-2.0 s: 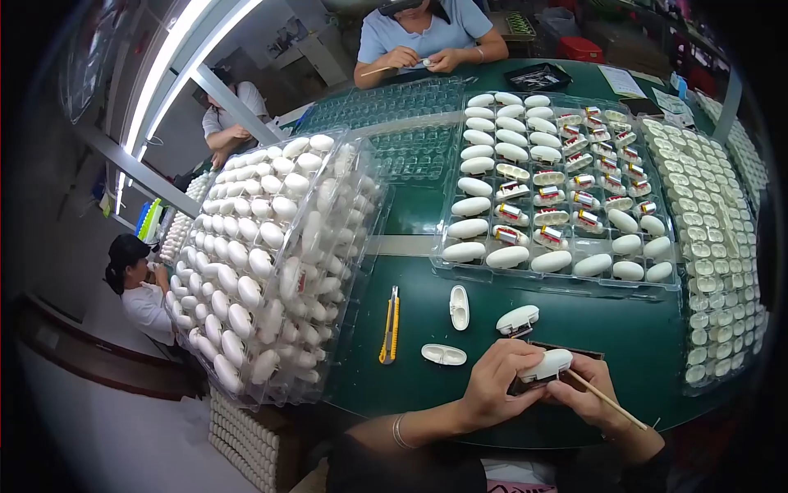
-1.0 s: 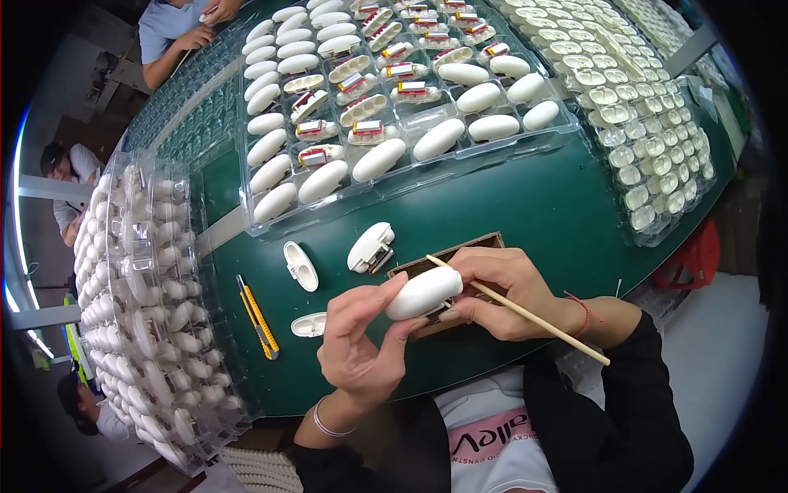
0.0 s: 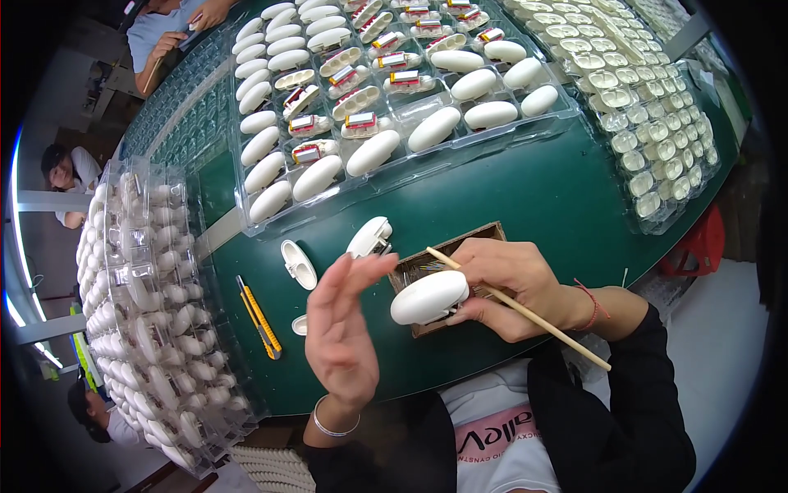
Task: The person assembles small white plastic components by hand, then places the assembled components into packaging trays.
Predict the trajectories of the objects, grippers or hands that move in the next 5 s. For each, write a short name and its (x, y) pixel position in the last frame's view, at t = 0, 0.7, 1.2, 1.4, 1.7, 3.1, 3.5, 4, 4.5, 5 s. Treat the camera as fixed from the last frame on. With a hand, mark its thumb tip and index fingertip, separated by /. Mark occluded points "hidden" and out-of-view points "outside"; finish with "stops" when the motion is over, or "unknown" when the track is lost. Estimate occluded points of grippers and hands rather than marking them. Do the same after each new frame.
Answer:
wooden stick: (517, 308) (527, 292) (526, 288) (532, 233) (521, 230) (564, 236) (575, 224) (564, 223) (562, 239) (525, 295)
white earbud case with lid: (430, 298) (436, 279) (421, 290) (393, 292) (387, 286) (312, 167) (395, 94) (422, 101) stops
white case insert with battery: (366, 124) (366, 124) (366, 124) (366, 124) (366, 124) (366, 124) (363, 124) (360, 124) (360, 133) (454, 325)
left hand: (375, 335)/(330, 263) (256, 323)/(347, 258) (407, 321)/(373, 269) (376, 318)/(353, 267) (372, 316)/(351, 272) (303, 192)/(283, 168) (377, 117)/(364, 94) (346, 131)/(347, 109) (354, 157)/(338, 123) (437, 354)/(446, 331)
right hand: (458, 317)/(455, 293) (456, 309)/(460, 282) (461, 313)/(448, 278) (538, 238)/(456, 247) (535, 169)/(442, 211) (549, 250)/(532, 290) (549, 232)/(529, 275) (526, 242)/(503, 277) (498, 237)/(470, 264) (479, 338)/(453, 282)

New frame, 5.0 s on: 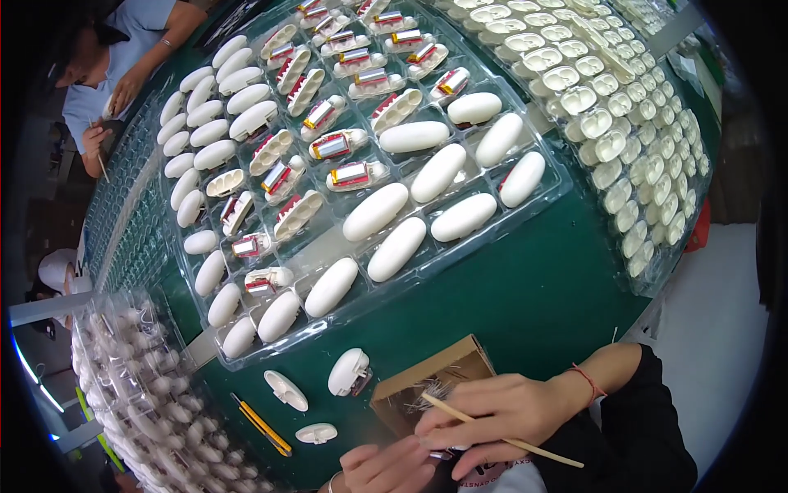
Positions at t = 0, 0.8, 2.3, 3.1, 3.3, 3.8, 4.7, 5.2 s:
wooden stick: (502, 436) (476, 414) (501, 399) (501, 413) (492, 422) (542, 395) (475, 438) (625, 178)
white case insert with battery: (440, 454) (421, 433) (419, 439) (414, 439) (417, 450) (388, 448) (419, 456) (402, 442)
left hand: (429, 472)/(433, 465) (412, 452)/(400, 444) (418, 447)/(370, 414) (427, 453)/(375, 406) (423, 461)/(383, 408) (394, 450)/(344, 418) (405, 449)/(372, 402) (398, 448)/(359, 396)
right hand: (461, 472)/(433, 443) (449, 448)/(423, 431) (451, 433)/(439, 413) (453, 429)/(452, 443) (454, 430)/(447, 456) (508, 409)/(514, 401) (448, 459)/(428, 462) (615, 160)/(613, 151)

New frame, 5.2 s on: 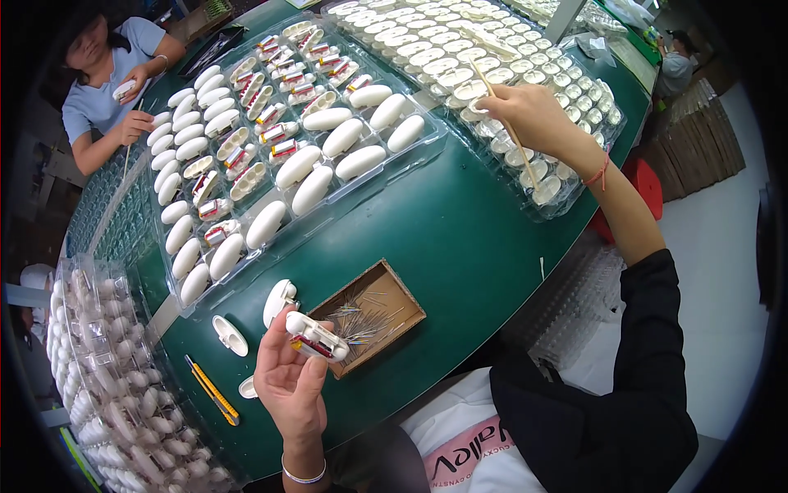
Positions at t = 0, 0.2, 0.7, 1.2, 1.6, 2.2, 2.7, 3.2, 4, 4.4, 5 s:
wooden stick: (505, 123) (507, 120) (399, 272) (381, 278) (392, 269) (391, 280) (390, 289) (388, 301) (391, 310) stops
white case insert with battery: (316, 338) (315, 334) (320, 349) (316, 339) (309, 333) (314, 336) (319, 341) (325, 353) (333, 366) stops
white oval lid: (479, 106) (480, 107) (339, 307) (318, 295) (333, 288) (339, 310) (333, 313) (335, 322) (338, 332) stops
left hand: (318, 356)/(285, 309) (321, 356)/(290, 307) (315, 372)/(303, 315) (343, 359)/(295, 324) (306, 356)/(293, 307) (315, 362)/(297, 310) (320, 368)/(299, 314) (333, 383)/(304, 325) (349, 394)/(313, 349) (343, 388)/(311, 344) (340, 391)/(311, 343)
right hand: (491, 111)/(488, 105) (496, 108)/(492, 104) (356, 311)/(341, 302) (329, 315)/(308, 285) (346, 303)/(320, 268) (350, 321)/(319, 283) (353, 329)/(317, 289) (354, 339)/(323, 301) (360, 345)/(329, 317) (360, 341)/(330, 312) (361, 349)/(327, 314)

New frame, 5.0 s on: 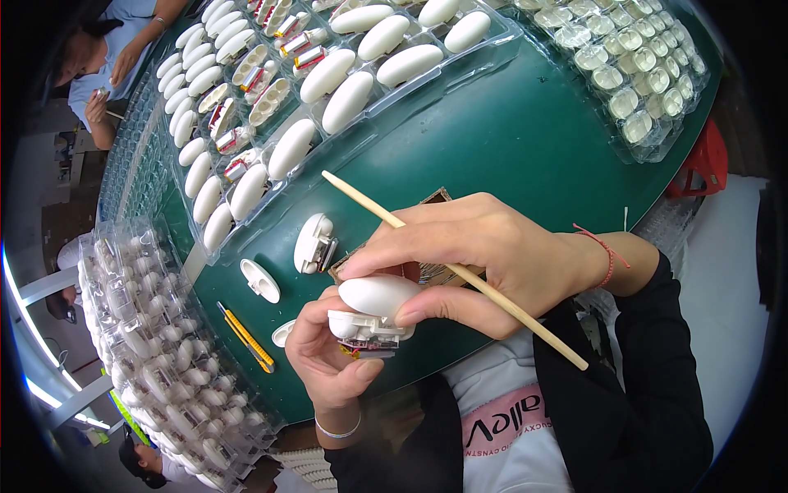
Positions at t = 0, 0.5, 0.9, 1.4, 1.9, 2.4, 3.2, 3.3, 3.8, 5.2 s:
wooden stick: (457, 267) (450, 260) (454, 256) (477, 271) (424, 264) (431, 265) (424, 272) (420, 263) (447, 255) (451, 267)
white case insert with battery: (369, 333) (368, 323) (370, 319) (402, 331) (334, 302) (334, 300) (353, 298) (341, 298) (361, 301) (358, 313)
white oval lid: (379, 296) (372, 291) (372, 287) (397, 310) (327, 282) (326, 282) (344, 279) (333, 278) (355, 282) (353, 294)
thin metal hinge pin: hidden hidden hidden hidden hidden (370, 282) hidden hidden hidden (382, 296)
left hand: (378, 366)/(346, 300) (392, 352)/(346, 288) (394, 344)/(342, 286) (415, 331)/(372, 287) (361, 314)/(302, 277) (360, 314)/(305, 277) (372, 308)/(320, 275) (370, 311)/(314, 276) (386, 318)/(329, 279) (386, 325)/(332, 284)
right hand: (407, 320)/(361, 275) (401, 309)/(352, 273) (404, 302)/(354, 275) (417, 326)/(392, 293) (433, 260)/(432, 253) (392, 286)/(379, 277) (393, 325)/(397, 302) (396, 317)/(399, 292) (389, 313)/(391, 289) (390, 289)/(397, 279)

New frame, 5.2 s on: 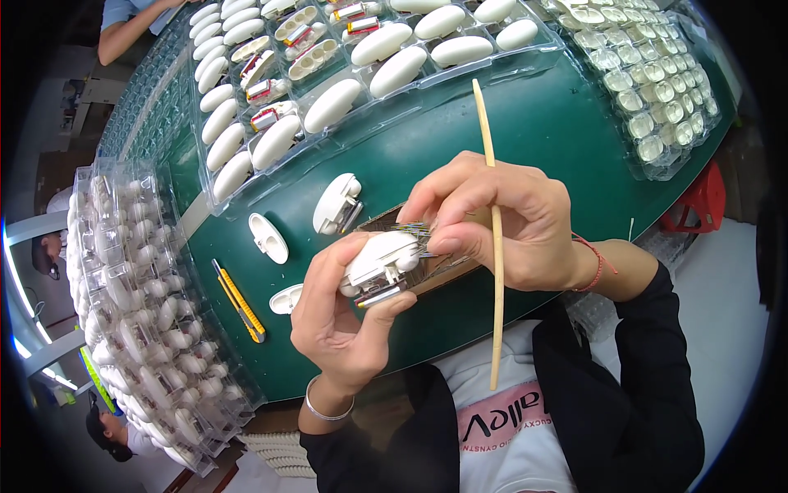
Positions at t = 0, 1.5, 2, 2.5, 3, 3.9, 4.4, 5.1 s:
wooden stick: (496, 232) (498, 219) (463, 269) (478, 272) (474, 257) (467, 244) stops
white case insert with battery: (383, 276) (384, 282) (385, 268) (412, 263) (409, 264) (411, 268) (411, 267) (417, 277)
white oval lid: (380, 255) (384, 260) (381, 246) (398, 247) (391, 247) (347, 249) (357, 240) (356, 253)
left hand: (411, 292)/(360, 242) (419, 295)/(364, 250) (404, 273)/(356, 237) (415, 281)/(382, 242) (388, 287)/(364, 242) (297, 264)/(331, 227) (314, 267)/(329, 223) (335, 273)/(339, 238)
right hand: (431, 248)/(440, 238) (446, 243)/(458, 231) (411, 290)/(388, 240) (423, 288)/(410, 241) (429, 280)/(409, 235) (435, 281)/(400, 243) (436, 284)/(402, 242) (439, 295)/(408, 250)

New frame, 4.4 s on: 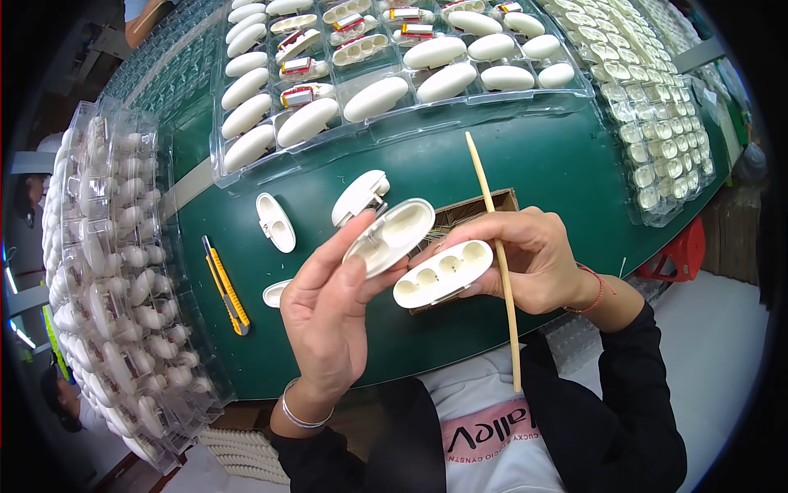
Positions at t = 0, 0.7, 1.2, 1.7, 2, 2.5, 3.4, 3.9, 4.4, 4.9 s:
wooden stick: (501, 259) (500, 260) (500, 262) (535, 252) (530, 250) (529, 251) (529, 251) (531, 248) (571, 226) (583, 232)
white case insert with battery: (443, 274) (446, 284) (445, 287) (482, 287) (479, 284) (477, 279) (478, 277) (477, 268) (507, 200) (525, 199)
white oval lid: (390, 238) (388, 251) (402, 258) (387, 284) (391, 282) (395, 278) (394, 277) (397, 269) (408, 254) (384, 258)
left hand: (341, 259)/(360, 216) (364, 269)/(370, 233) (377, 277)/(371, 235) (355, 286)/(371, 257) (362, 289)/(380, 255) (370, 278)/(386, 247) (360, 278)/(390, 248) (374, 272)/(390, 244) (393, 264)/(395, 243) (360, 267)/(355, 248)
right hand: (463, 294)/(441, 247) (463, 304)/(442, 256) (465, 306)/(442, 259) (492, 308)/(473, 261) (490, 298)/(477, 263) (489, 295)/(477, 255) (490, 299)/(477, 250) (488, 293)/(473, 237) (535, 233)/(496, 178) (547, 242)/(524, 174)

